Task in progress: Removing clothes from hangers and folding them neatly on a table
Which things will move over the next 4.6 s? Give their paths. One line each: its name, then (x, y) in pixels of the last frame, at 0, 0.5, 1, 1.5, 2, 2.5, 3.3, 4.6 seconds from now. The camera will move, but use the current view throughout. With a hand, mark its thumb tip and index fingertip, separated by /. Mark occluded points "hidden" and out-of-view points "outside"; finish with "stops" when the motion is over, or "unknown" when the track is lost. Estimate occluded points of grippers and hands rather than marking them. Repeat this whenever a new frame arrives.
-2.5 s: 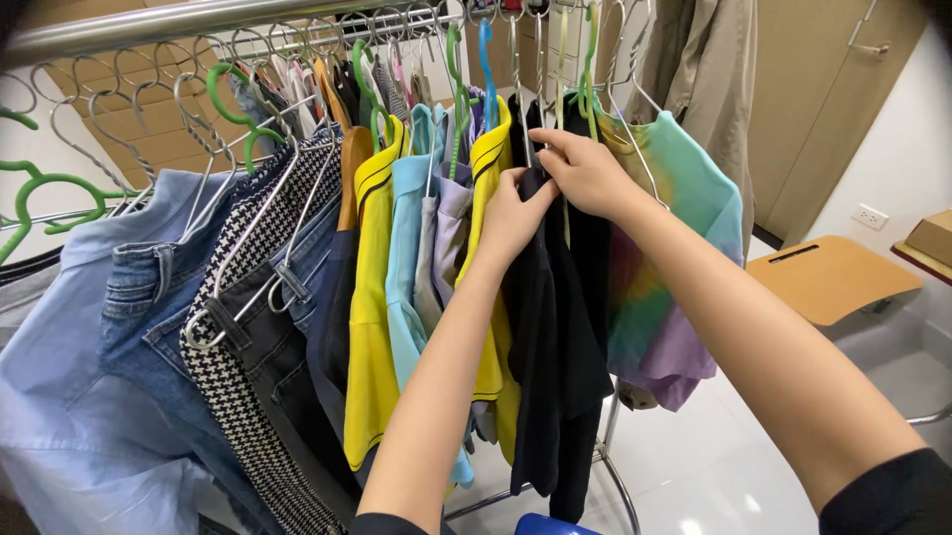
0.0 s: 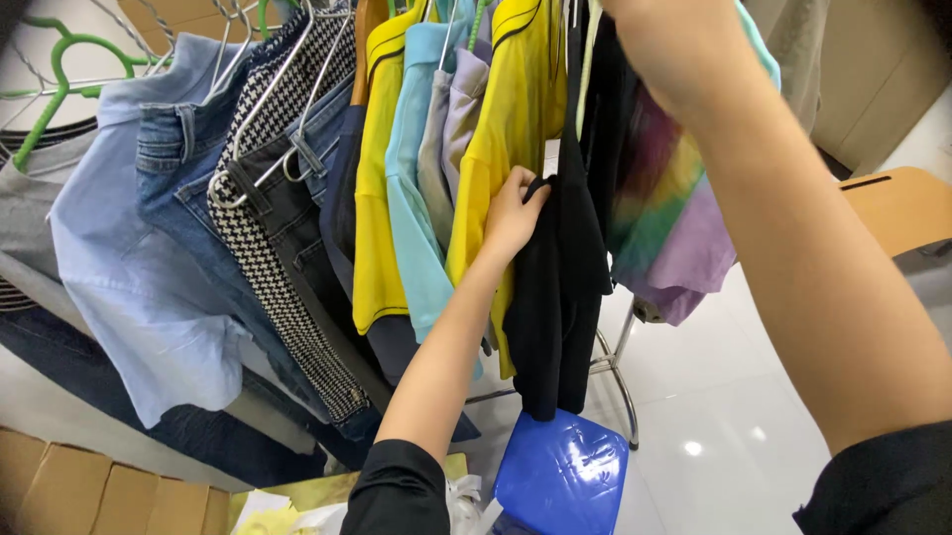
black long-sleeve shirt: (541, 297) (599, 295) (717, 370) (830, 475) outside outside outside outside
left hand: (546, 186)/(537, 185) (601, 165)/(574, 176) (654, 250)/(614, 256) (748, 431)/(707, 401) outside outside outside outside

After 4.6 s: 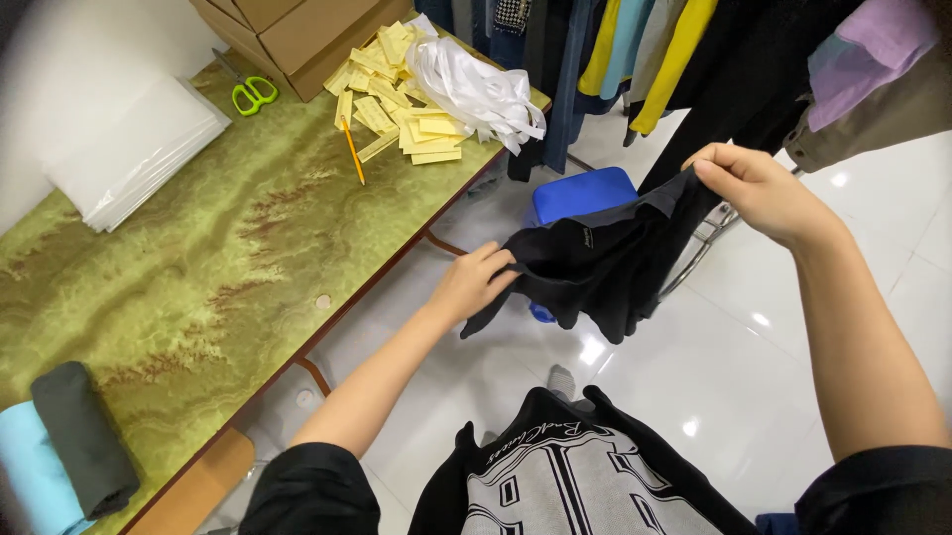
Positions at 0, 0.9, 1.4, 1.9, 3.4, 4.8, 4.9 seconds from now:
black long-sleeve shirt: (602, 260) (586, 302) (527, 300) (511, 292) (544, 256) (472, 295) (464, 295)
left hand: (512, 272)/(508, 266) (484, 281)/(477, 284) (533, 264)/(528, 256) (529, 266)/(521, 245) (524, 228)/(504, 213) (422, 281)/(410, 284) (424, 293)/(412, 293)
right hand: (699, 163)/(690, 182) (657, 213)/(653, 226) (549, 259)/(545, 267) (526, 267)/(519, 260) (524, 181)/(543, 172) (434, 238)/(427, 211) (417, 249)/(405, 223)

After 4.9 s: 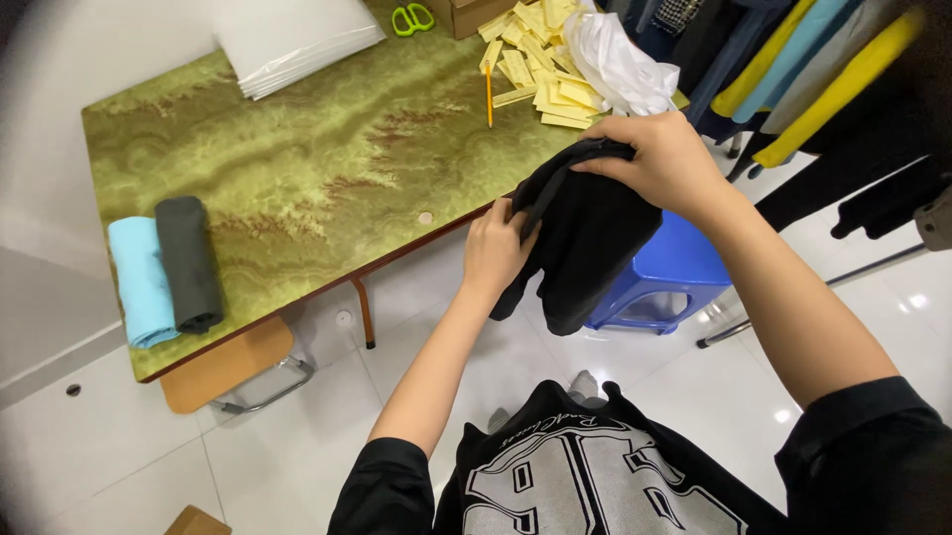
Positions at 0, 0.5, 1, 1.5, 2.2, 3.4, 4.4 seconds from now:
black long-sleeve shirt: (588, 230) (567, 217) (588, 203) (625, 198) (743, 205) (396, 135) (359, 93)
left hand: (538, 224)/(526, 222) (489, 243)/(470, 215) (478, 248)/(486, 239) (566, 257)/(562, 251) (510, 273)/(516, 264) (240, 360)/(243, 352) (265, 217)/(273, 214)
right hand: (577, 165)/(577, 137) (565, 150)/(571, 131) (584, 112)/(591, 86) (619, 108)/(644, 95) (836, 101)/(865, 88) outside (323, 21)/(327, 8)

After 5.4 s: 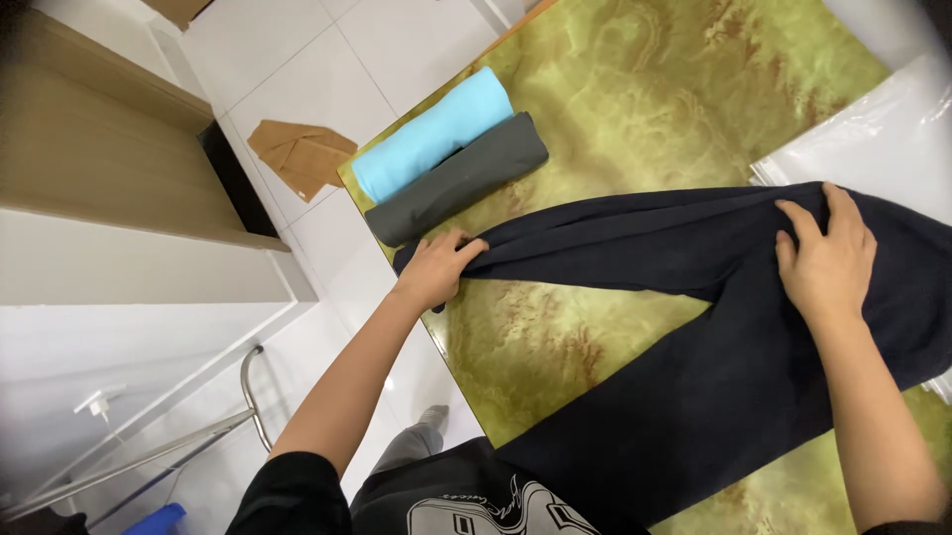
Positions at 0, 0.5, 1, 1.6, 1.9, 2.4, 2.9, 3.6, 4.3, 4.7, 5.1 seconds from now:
black long-sleeve shirt: (729, 334) (738, 326) (721, 348) (690, 372) (684, 418) (678, 408) (698, 410) (749, 365) (758, 366) (742, 363) (721, 372)
left hand: (443, 271)/(484, 248) (433, 259)/(441, 251) (437, 224)/(439, 219) (535, 332)/(559, 299) (663, 323)/(658, 256) (690, 274)/(737, 273) (633, 329)/(670, 350) (747, 289)/(789, 284) (870, 247)/(878, 235) (893, 248)/(897, 244) (844, 259)/(887, 251)
right hand: (782, 235)/(783, 201) (798, 232)/(784, 202) (690, 238)/(710, 213) (645, 363)/(651, 356) outside/(748, 519) outside (661, 513)/(686, 483) outside (894, 330)/(908, 319) (897, 327)/(942, 325) (888, 345)/(916, 337)

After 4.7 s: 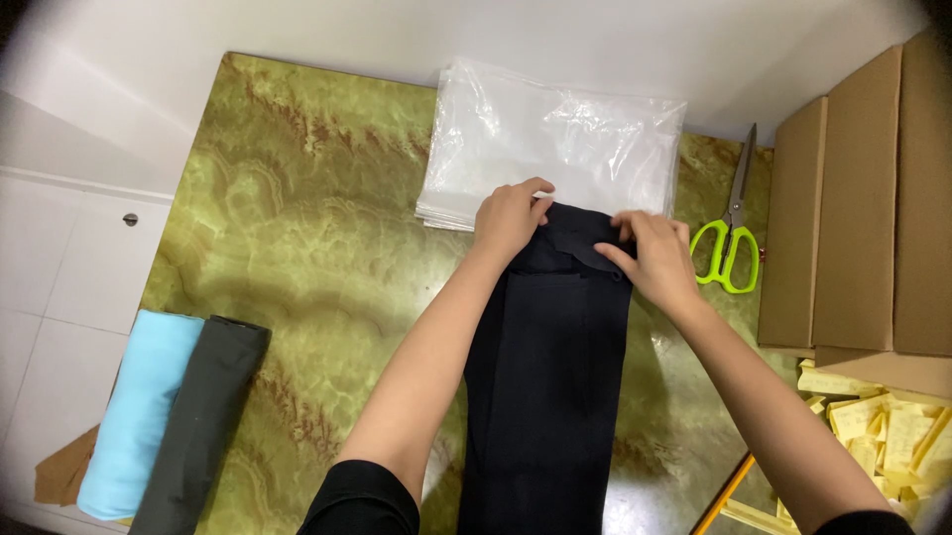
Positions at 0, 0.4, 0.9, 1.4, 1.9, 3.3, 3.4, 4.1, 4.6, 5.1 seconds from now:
black long-sleeve shirt: (547, 357) (544, 374) (545, 394) (541, 411) (542, 437) (546, 457) (546, 453) (539, 498) (536, 505) outside
left hand: (549, 203)/(550, 196) (533, 232)/(547, 208) (527, 270)/(546, 239) (529, 262)/(528, 258) (526, 313)/(520, 300) (509, 346)/(521, 300) (507, 347)/(514, 294) (494, 431)/(493, 401) (493, 417)/(514, 391) (453, 492)/(482, 458)
right hand: (599, 249)/(617, 227) (612, 257)/(618, 241) (603, 283)/(614, 278) (601, 297)/(603, 278) (592, 328)/(600, 320) (596, 366)/(608, 364) (595, 371)/(607, 339) (592, 433)/(600, 410) (569, 440)/(579, 394) (524, 510)/(545, 445)

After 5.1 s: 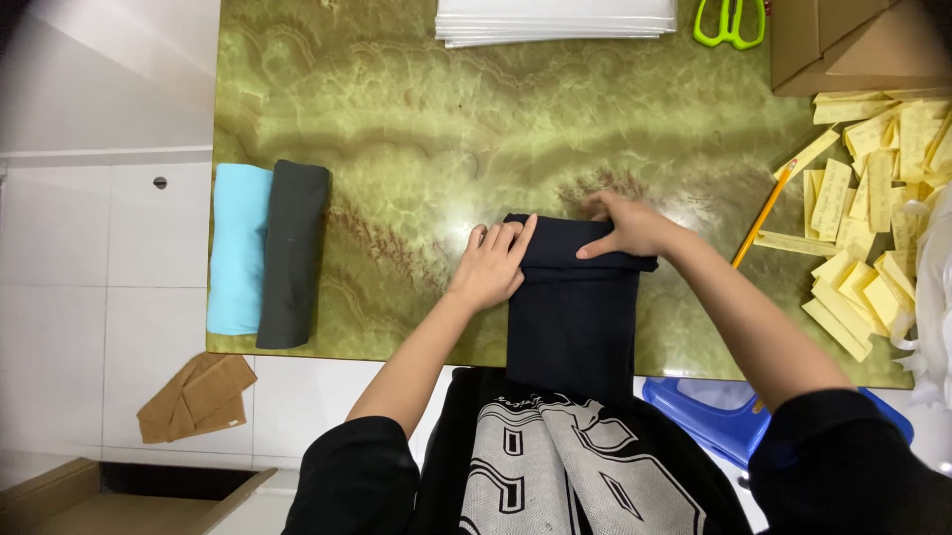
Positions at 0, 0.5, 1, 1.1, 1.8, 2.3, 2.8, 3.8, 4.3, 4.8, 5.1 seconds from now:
black long-sleeve shirt: (574, 294) (569, 270) (553, 272) (553, 274) (547, 257) (551, 264) (525, 248) (331, 258) hidden hidden hidden
left hand: (515, 264)/(535, 216) (540, 207)/(528, 148) (509, 240)/(531, 203) (509, 250)/(530, 213) (539, 251)/(532, 186) (535, 269)/(519, 224) (527, 275)/(512, 226) (379, 264)/(349, 229) (641, 280)/(658, 259) outside outside
right hand: (578, 260)/(587, 215) (571, 218)/(572, 180) (569, 235)/(576, 192) (563, 246)/(574, 198) (555, 256)/(555, 227) (564, 252)/(549, 213) (542, 275)/(533, 242) (469, 284)/(466, 244) (689, 333)/(690, 318) outside outside

